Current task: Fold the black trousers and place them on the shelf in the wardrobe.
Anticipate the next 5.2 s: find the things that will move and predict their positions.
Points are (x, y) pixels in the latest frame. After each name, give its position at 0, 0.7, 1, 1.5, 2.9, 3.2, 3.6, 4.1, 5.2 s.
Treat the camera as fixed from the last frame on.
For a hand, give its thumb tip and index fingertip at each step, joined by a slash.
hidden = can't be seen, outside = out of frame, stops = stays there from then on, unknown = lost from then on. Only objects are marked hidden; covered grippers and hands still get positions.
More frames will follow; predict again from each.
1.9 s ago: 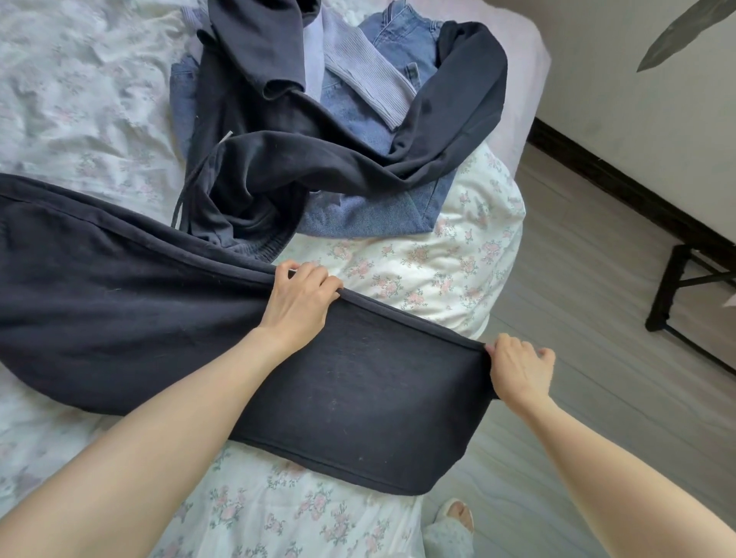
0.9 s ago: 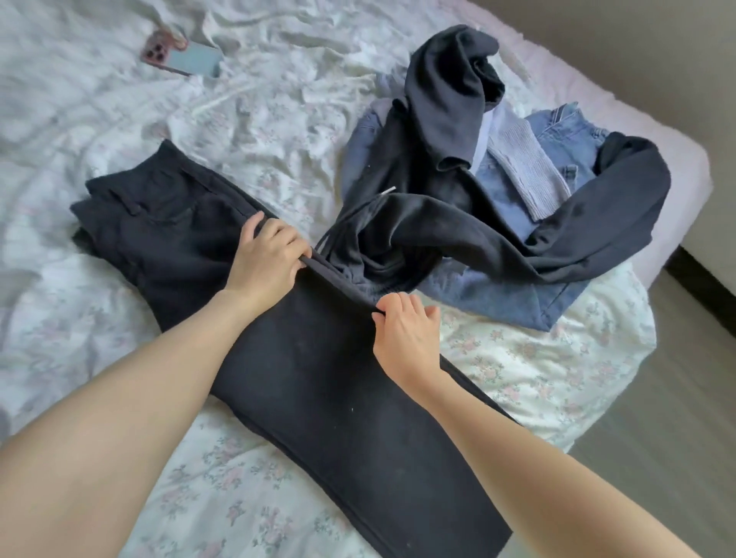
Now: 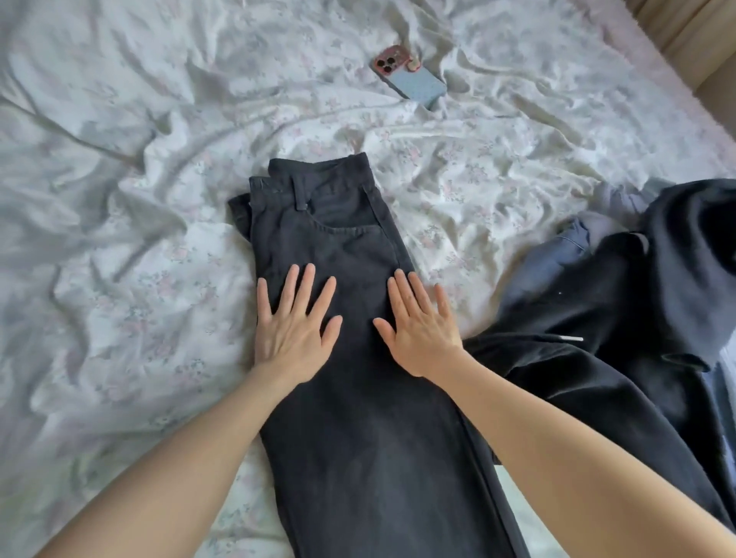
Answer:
black trousers: (368, 426) (345, 344) (350, 375) (397, 499) (377, 508) (306, 443) outside outside outside
left hand: (335, 313)/(326, 272) (304, 194)/(285, 197) (323, 270)/(341, 241) (306, 496)/(351, 471) (296, 360)/(290, 305) (191, 216)/(163, 186) (236, 385)/(215, 344) outside (306, 461)/(291, 389)
right hand: (376, 315)/(392, 275) (353, 240)/(356, 210) (436, 176)/(420, 200) (454, 430)/(452, 383) (407, 309)/(389, 292) (362, 179)/(338, 140) (423, 332)/(399, 296) outside (376, 412)/(357, 365)

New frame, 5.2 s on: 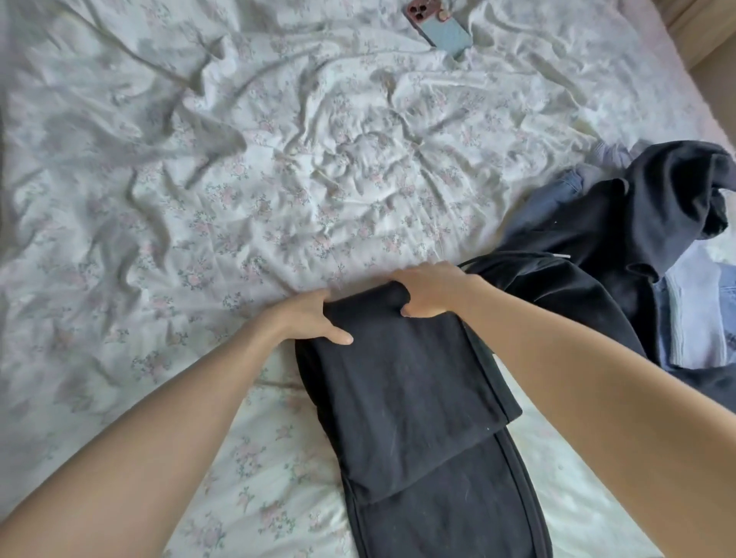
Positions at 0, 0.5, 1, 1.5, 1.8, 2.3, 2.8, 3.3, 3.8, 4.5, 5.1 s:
black trousers: (414, 426) (406, 375) (404, 408) (405, 431) (403, 422) (405, 433) (405, 433) (414, 437) (383, 421) (400, 428) hidden
left hand: (350, 336)/(331, 290) (340, 276)/(331, 246) (333, 313)/(320, 281) outside/(379, 529) (381, 523)/(391, 509) (382, 393)/(383, 348) (392, 379)/(395, 332) (416, 363)/(422, 307) (328, 362)/(307, 328) (363, 376)/(349, 325) unknown
right hand: (404, 304)/(387, 272) (410, 247)/(412, 229) (454, 294)/(455, 261) (486, 529)/(475, 506) (469, 521)/(462, 503) (413, 378)/(430, 339) (430, 438)/(452, 406) (454, 475)/(505, 499) (449, 416)/(481, 386) (448, 405)/(485, 377) unknown

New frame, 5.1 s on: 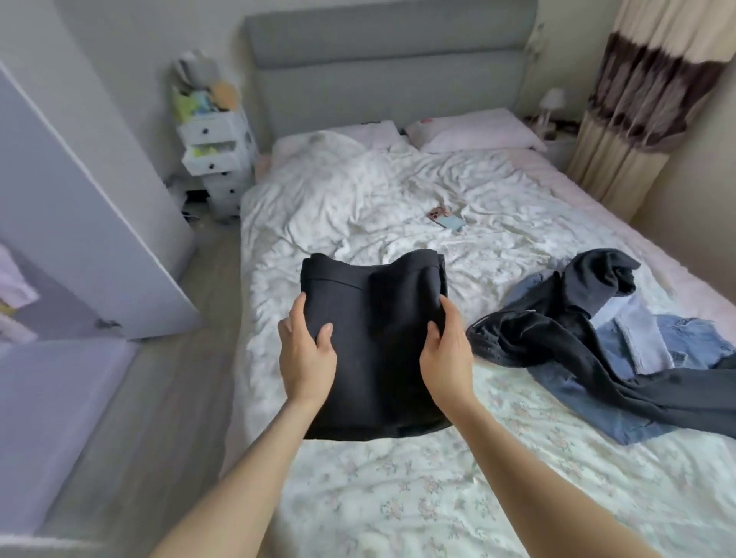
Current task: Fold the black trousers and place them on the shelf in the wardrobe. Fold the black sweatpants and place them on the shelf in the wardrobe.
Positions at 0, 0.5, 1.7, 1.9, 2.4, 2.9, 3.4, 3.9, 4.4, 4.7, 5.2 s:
black trousers: (375, 345) outside outside outside outside outside outside outside outside outside hidden
left hand: (325, 323)/(300, 291) outside outside unknown
right hand: (432, 322)/(440, 293) (67, 239)/(68, 191) outside outside outside outside outside outside outside outside outside

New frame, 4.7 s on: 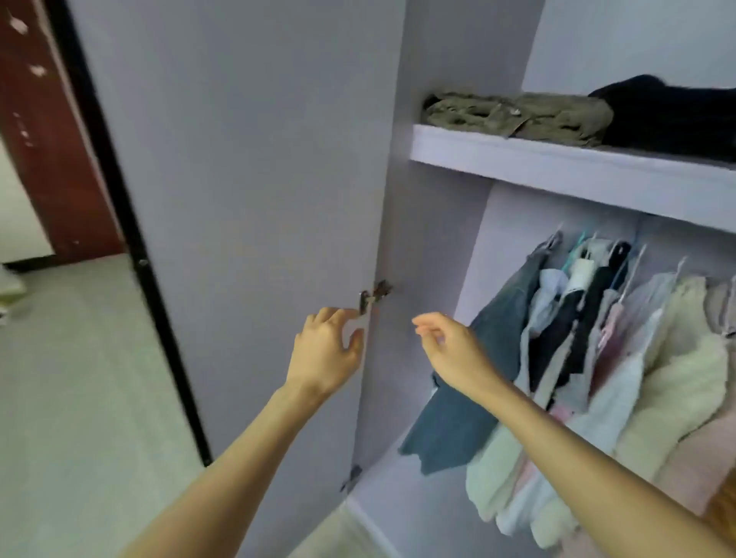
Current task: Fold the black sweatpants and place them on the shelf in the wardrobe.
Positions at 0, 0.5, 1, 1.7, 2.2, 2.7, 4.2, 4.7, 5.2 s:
left hand: (357, 329)/(357, 310) outside outside unknown
right hand: (423, 331)/(408, 322) outside outside unknown

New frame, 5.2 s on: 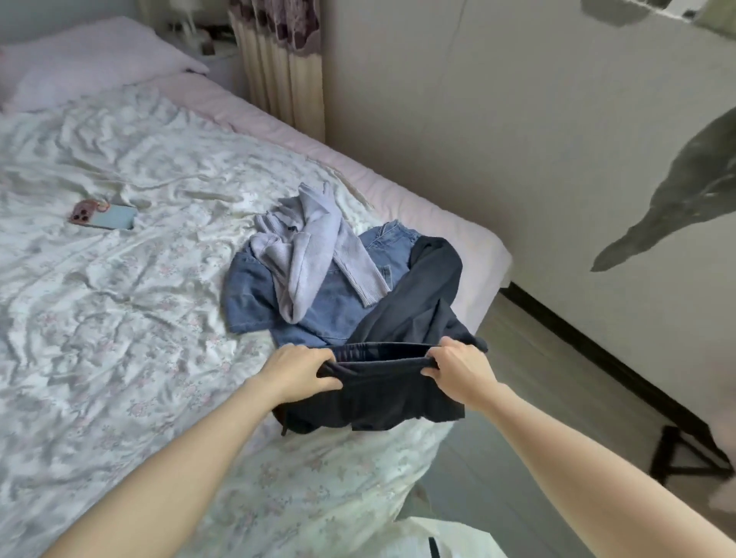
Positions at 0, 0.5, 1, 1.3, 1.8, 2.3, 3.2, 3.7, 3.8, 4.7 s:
black drawstring sweatpants: (391, 357) (574, 413) outside outside outside outside outside outside outside hidden
left hand: (342, 377)/(331, 363) (597, 431)/(532, 417) outside outside unknown
right hand: (420, 361)/(427, 356) outside unknown

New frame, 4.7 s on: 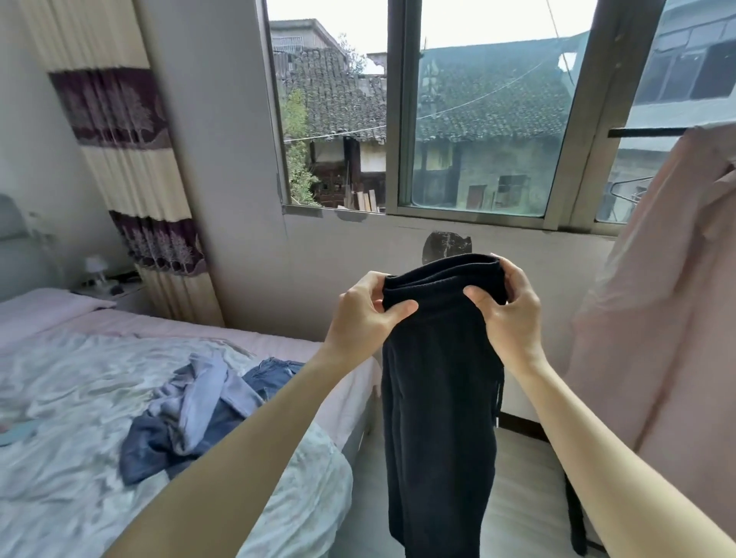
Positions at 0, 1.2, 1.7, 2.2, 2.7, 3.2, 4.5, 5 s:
black drawstring sweatpants: (443, 408) (48, 479) (128, 538) (131, 551) (140, 552) (136, 552) (85, 521) (127, 535)
left hand: (414, 302)/(403, 283) outside (37, 544)/(22, 546) outside outside outside (36, 497)/(25, 488) outside/(103, 539)
right hand: (465, 288)/(487, 255) (12, 398)/(28, 378) (132, 478)/(130, 474) (234, 541)/(239, 538) (265, 548)/(269, 550) outside/(174, 550) (84, 449)/(88, 448) (133, 485)/(134, 476)

